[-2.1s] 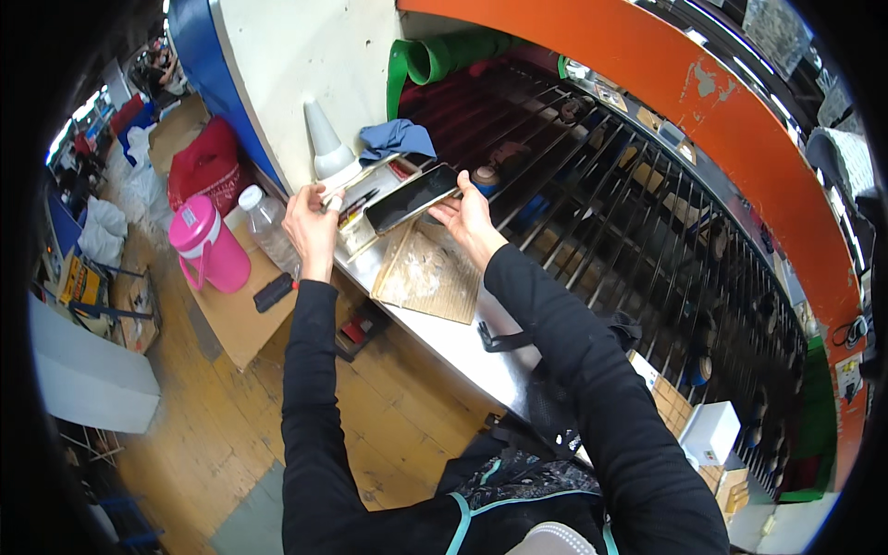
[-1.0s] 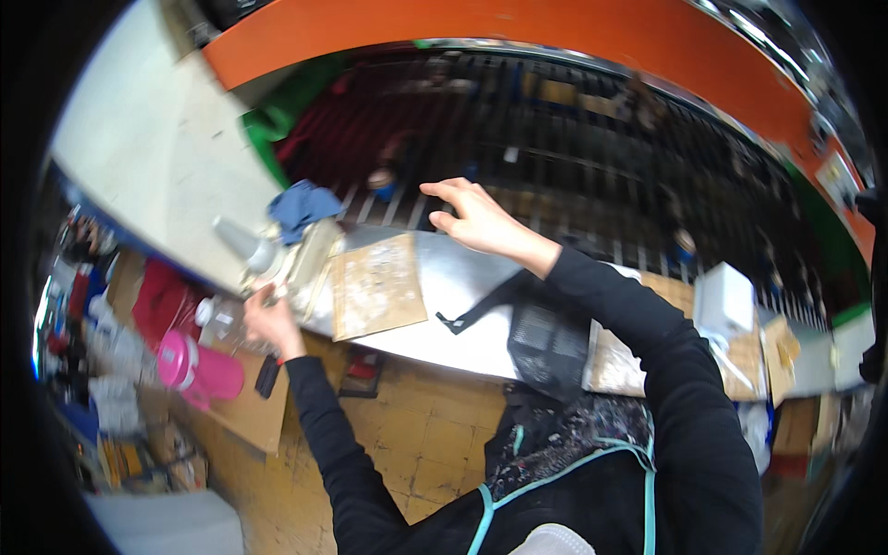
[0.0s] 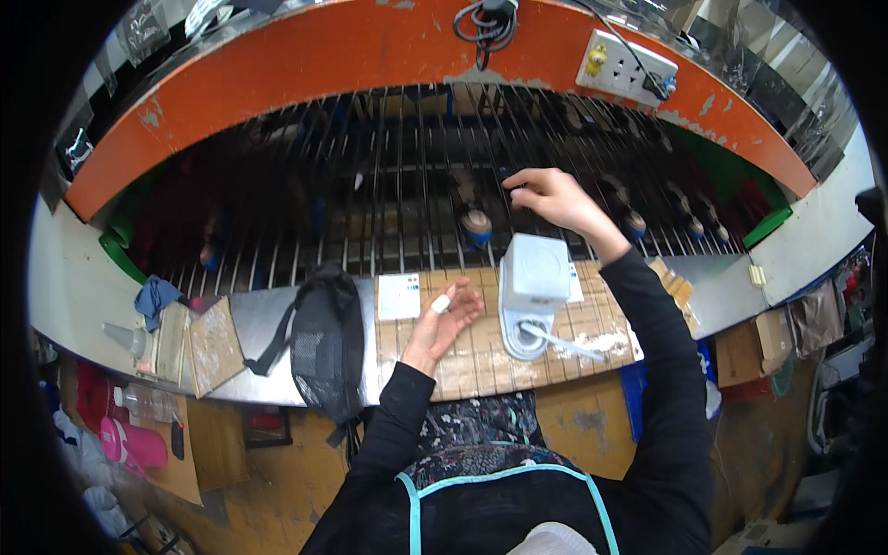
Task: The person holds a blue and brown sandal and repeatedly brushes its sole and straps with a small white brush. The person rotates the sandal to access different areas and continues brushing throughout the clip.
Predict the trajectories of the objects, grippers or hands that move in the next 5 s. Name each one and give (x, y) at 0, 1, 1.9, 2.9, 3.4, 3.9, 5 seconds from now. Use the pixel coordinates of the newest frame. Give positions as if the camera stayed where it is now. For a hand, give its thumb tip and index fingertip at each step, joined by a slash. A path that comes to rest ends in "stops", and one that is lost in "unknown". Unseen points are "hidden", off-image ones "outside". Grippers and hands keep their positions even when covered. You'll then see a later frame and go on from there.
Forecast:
small white brush: (562, 343) (562, 343) (562, 343) (547, 341) (545, 336) (559, 348) (497, 312)
blue and brown sandal with black straps: (472, 210) (439, 264) (435, 316) (407, 290) (397, 339) (424, 356) (446, 340)
left hand: (447, 288)/(464, 280) (403, 314)/(456, 269) (405, 336)/(429, 276) (395, 342)/(359, 252) (435, 357)/(356, 292) (400, 325)/(394, 283) (440, 339)/(443, 321)
right hand: (515, 198)/(508, 186) (457, 289)/(445, 198) (560, 401)/(564, 397) (561, 353)/(561, 346) (557, 345)/(561, 340) (568, 351)/(563, 361) (505, 324)/(508, 307)

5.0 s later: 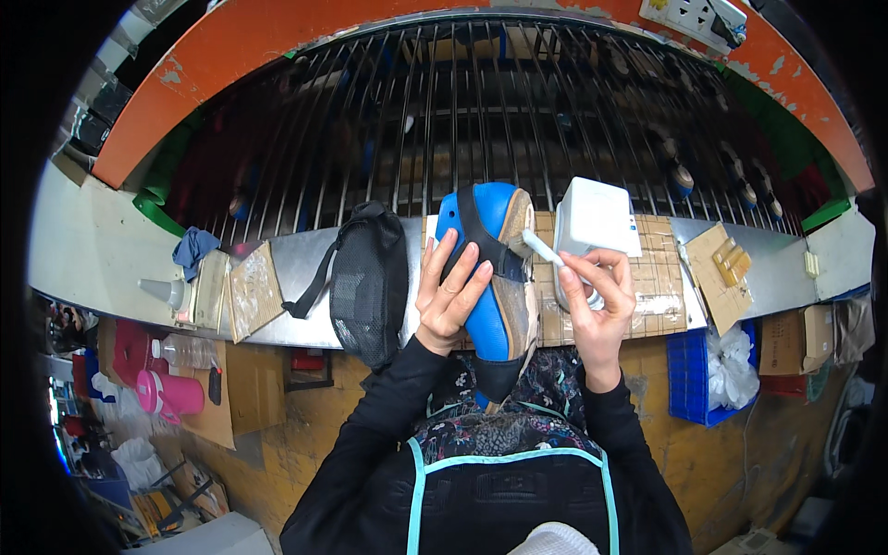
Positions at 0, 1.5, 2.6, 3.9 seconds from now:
small white brush: (552, 257) (578, 259) (574, 275) (543, 300)
left hand: (489, 283)/(493, 264) (501, 285)/(511, 267) (508, 288)/(519, 261) (493, 278)/(487, 270)
right hand: (560, 272)/(565, 253) (590, 274)/(594, 256) (591, 283)/(590, 265) (555, 313)/(559, 296)

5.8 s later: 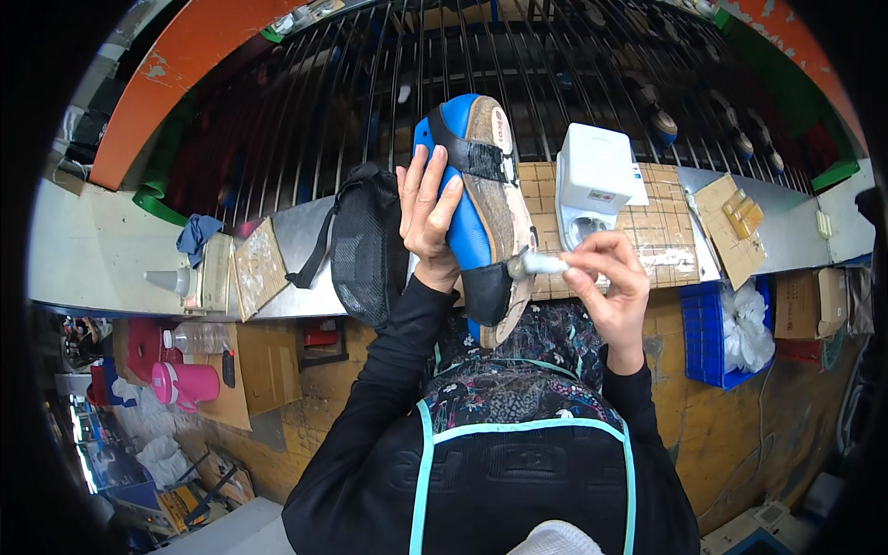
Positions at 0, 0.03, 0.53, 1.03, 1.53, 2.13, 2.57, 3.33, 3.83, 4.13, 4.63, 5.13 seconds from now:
small white brush: (558, 265) (559, 252) (544, 251) (555, 243) (565, 248) (551, 234) (555, 231) (544, 185) (549, 192) (558, 199) (558, 178) (574, 212)
blue and brown sandal with black straps: (483, 215) (483, 215) (478, 201) (483, 195) (493, 181) (487, 186) (492, 183) (513, 192) (520, 224) (525, 242) (538, 260) (539, 264)
left hand: (479, 194)/(464, 179) (479, 193)/(463, 178) (478, 183)/(454, 162) (479, 176)/(462, 149) (479, 170)/(467, 137) (464, 187)/(456, 145) (472, 185)/(460, 147) (502, 253)/(497, 192) (515, 303)/(535, 240) (519, 314)/(542, 264) (527, 327)/(548, 284) (525, 331)/(548, 287)
right hand: (565, 265)/(566, 250) (566, 261)/(567, 246) (553, 264)/(552, 247) (560, 256)/(563, 237) (569, 250)/(572, 232) (558, 247)/(560, 231) (558, 240)/(561, 222) (549, 197)/(548, 177) (550, 203)/(549, 184) (561, 209)/(557, 191) (565, 188)/(564, 173) (580, 214)/(574, 199)

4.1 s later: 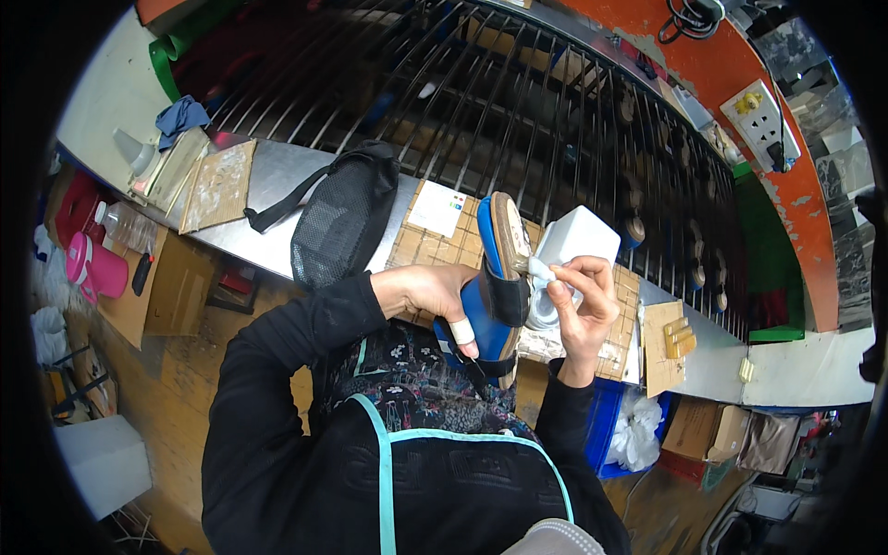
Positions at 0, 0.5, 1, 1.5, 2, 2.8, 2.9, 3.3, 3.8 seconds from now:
small white brush: (548, 273) (556, 255) (554, 289) (574, 331) (564, 327) (560, 329) (557, 332) (555, 302) (533, 268)
blue and brown sandal with black straps: (495, 294) (497, 314) (494, 318) (474, 282) (417, 267) (454, 281) (459, 283) (491, 295) (475, 296)
left hand: (465, 358)/(499, 320) (466, 372)/(494, 338) (461, 374)/(491, 340) (447, 312)/(478, 260) (381, 211)/(451, 230) (424, 232)/(468, 256) (432, 238)/(467, 258) (482, 270)/(490, 284) (474, 292)/(475, 276)
right hand: (546, 282)/(551, 267) (557, 266)/(563, 253) (557, 293)/(560, 278) (580, 341)/(584, 338) (569, 333)/(571, 334) (568, 332)/(566, 337) (562, 334)/(555, 341) (559, 318)/(569, 307) (540, 287)/(548, 274)

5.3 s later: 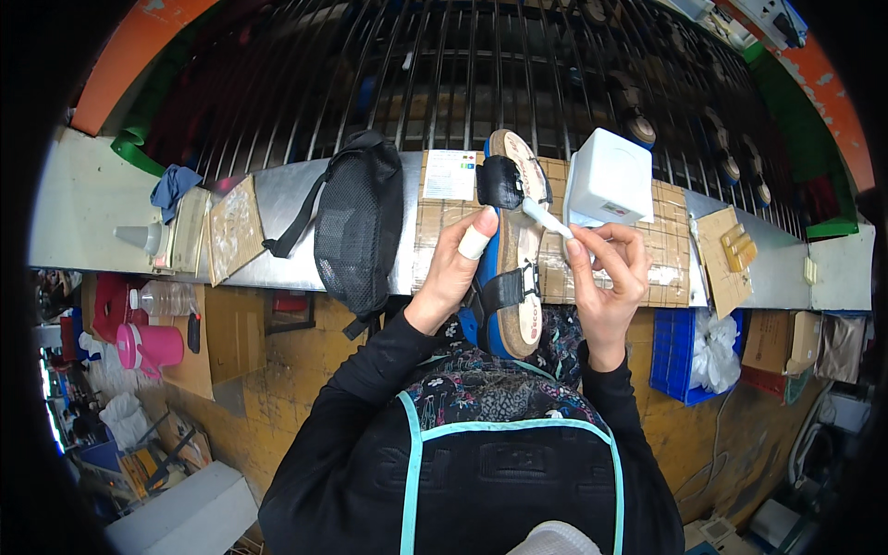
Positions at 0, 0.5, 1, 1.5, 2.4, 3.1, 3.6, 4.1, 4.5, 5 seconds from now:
small white brush: (556, 226) (547, 241) (546, 260) (554, 249) (545, 247) (541, 274) (544, 280) (543, 279) (501, 278) (504, 299)
blue and brown sandal with black straps: (508, 247) (497, 239) (496, 226) (500, 222) (488, 225) (472, 228) (474, 225) (484, 239) (473, 267) (492, 317)
left hand: (486, 210)/(514, 225) (478, 206)/(502, 220) (479, 191)/(499, 201) (487, 183)/(504, 189) (465, 189)/(492, 195) (463, 200)/(468, 193) (461, 188)/(474, 187) (465, 180)/(494, 184) (466, 230)/(512, 241) (497, 275)/(540, 334)
right hand: (568, 247)/(575, 231) (561, 257)/(565, 240) (559, 273)/(563, 256) (568, 266)/(575, 248) (556, 264)/(557, 249) (556, 290)/(560, 272) (555, 294)/(559, 276) (553, 288)/(555, 270) (522, 280)/(516, 258) (529, 292)/(521, 274)

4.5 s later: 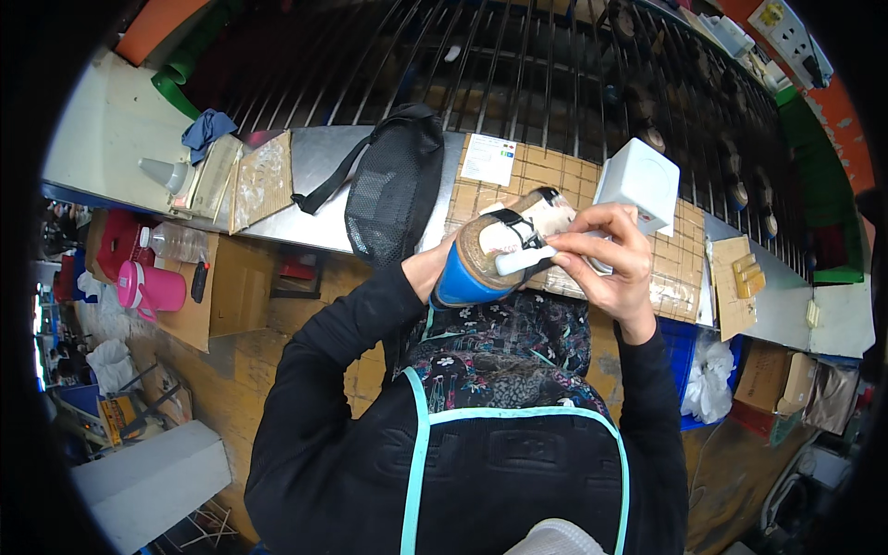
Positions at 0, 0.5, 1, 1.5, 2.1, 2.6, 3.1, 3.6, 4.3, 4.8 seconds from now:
small white brush: (534, 255) (533, 277) (531, 286) (579, 232) (537, 261) (620, 161) (699, 151) (635, 117) (769, 193) (635, 271)
blue and brown sandal with black straps: (502, 247) (517, 295) (524, 200) (521, 215) (521, 291) (531, 255) (486, 80) (460, 75) (482, 66) (517, 55)
blue and brown sandal with black straps: (644, 119) (644, 119) (644, 119) (644, 119) (644, 119) (644, 119) (644, 119) (627, 113) (692, 145) (518, 241)
left hand: (502, 209)/(543, 229) (525, 258)/(558, 321) (480, 155)/(527, 168) (497, 188)/(526, 204) (533, 245)/(576, 305) (513, 222)/(574, 268) (453, 88)/(496, 86) (425, 84)/(441, 85) (518, 101)/(529, 103) (510, 310)/(539, 195)
right hand: (553, 261)/(552, 237) (558, 274)/(553, 255) (550, 294)/(554, 277) (608, 250)/(614, 237) (564, 262)/(562, 242) (643, 173)/(643, 161) (693, 157)/(679, 175) (606, 137)/(634, 134) (731, 199)/(741, 197) (643, 289)/(645, 294)

